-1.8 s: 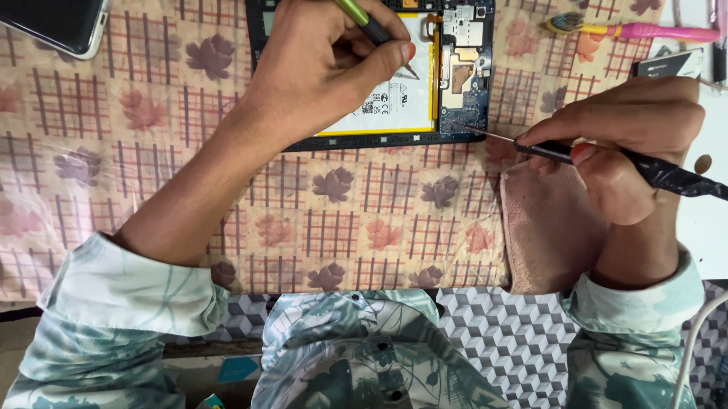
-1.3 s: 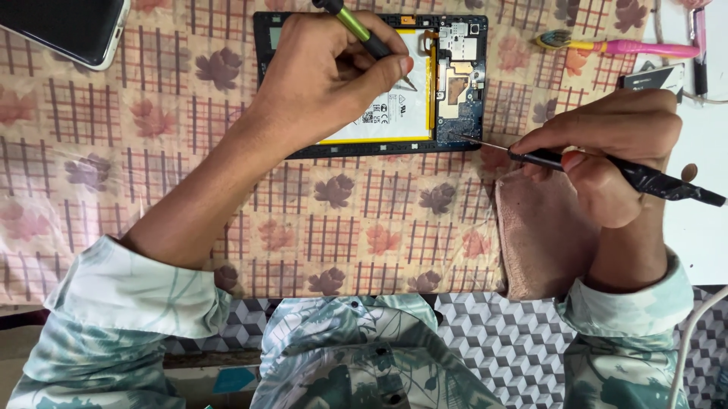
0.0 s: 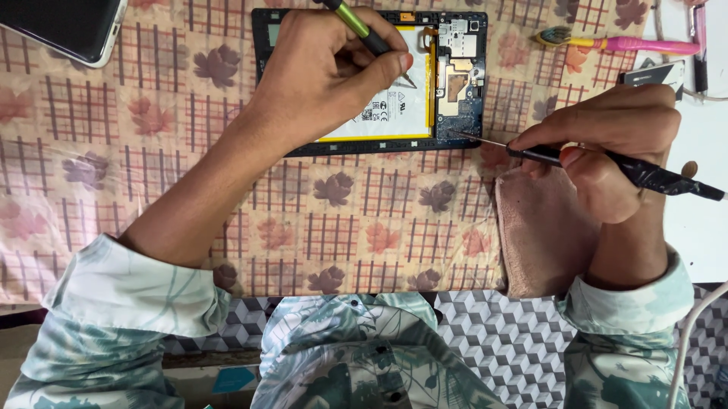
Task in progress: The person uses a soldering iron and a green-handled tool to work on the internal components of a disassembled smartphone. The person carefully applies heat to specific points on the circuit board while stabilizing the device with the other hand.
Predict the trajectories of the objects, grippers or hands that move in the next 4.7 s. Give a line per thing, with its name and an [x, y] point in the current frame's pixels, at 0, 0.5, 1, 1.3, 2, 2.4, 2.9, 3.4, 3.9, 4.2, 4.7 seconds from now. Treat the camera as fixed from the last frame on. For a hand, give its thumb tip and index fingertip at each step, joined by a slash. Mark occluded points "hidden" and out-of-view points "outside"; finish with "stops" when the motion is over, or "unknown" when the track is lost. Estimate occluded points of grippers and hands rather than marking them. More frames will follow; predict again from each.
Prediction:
right hand: [579, 140]/[529, 124] [578, 142]/[530, 124] [569, 145]/[522, 131] [570, 148]/[521, 131] [569, 154]/[519, 132] [566, 144]/[520, 130] [564, 141]/[520, 132] [566, 135]/[522, 130] [568, 142]/[522, 129] [571, 141]/[523, 130] [574, 144]/[526, 131]

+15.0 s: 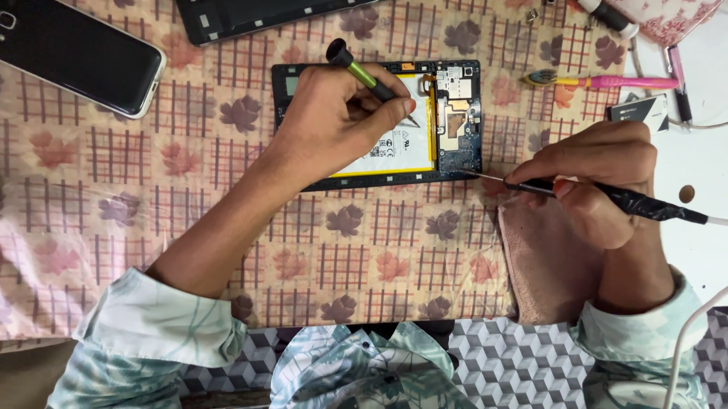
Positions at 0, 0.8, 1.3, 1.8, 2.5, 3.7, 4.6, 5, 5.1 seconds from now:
right hand: [564, 169]/[521, 163] [568, 166]/[524, 160] [570, 177]/[524, 164] [573, 185]/[525, 164] stops

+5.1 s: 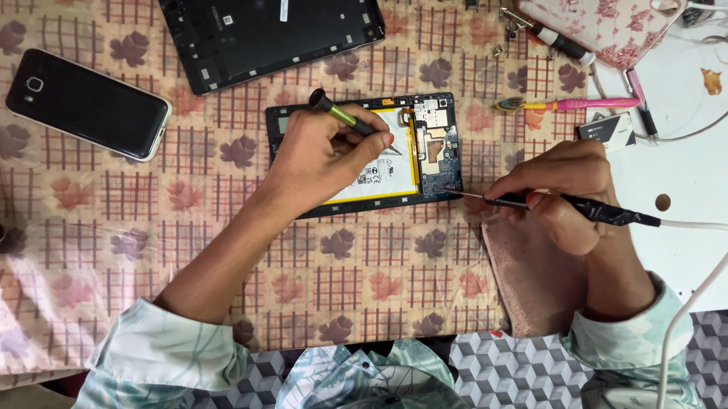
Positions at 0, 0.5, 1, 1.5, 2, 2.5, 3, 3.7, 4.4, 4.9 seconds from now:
right hand: [543, 195]/[498, 182] [548, 195]/[500, 181] [546, 192]/[500, 179] [547, 188]/[503, 176] [545, 179]/[503, 176] [548, 190]/[503, 177] [546, 189]/[502, 177] [542, 181]/[501, 176] stops

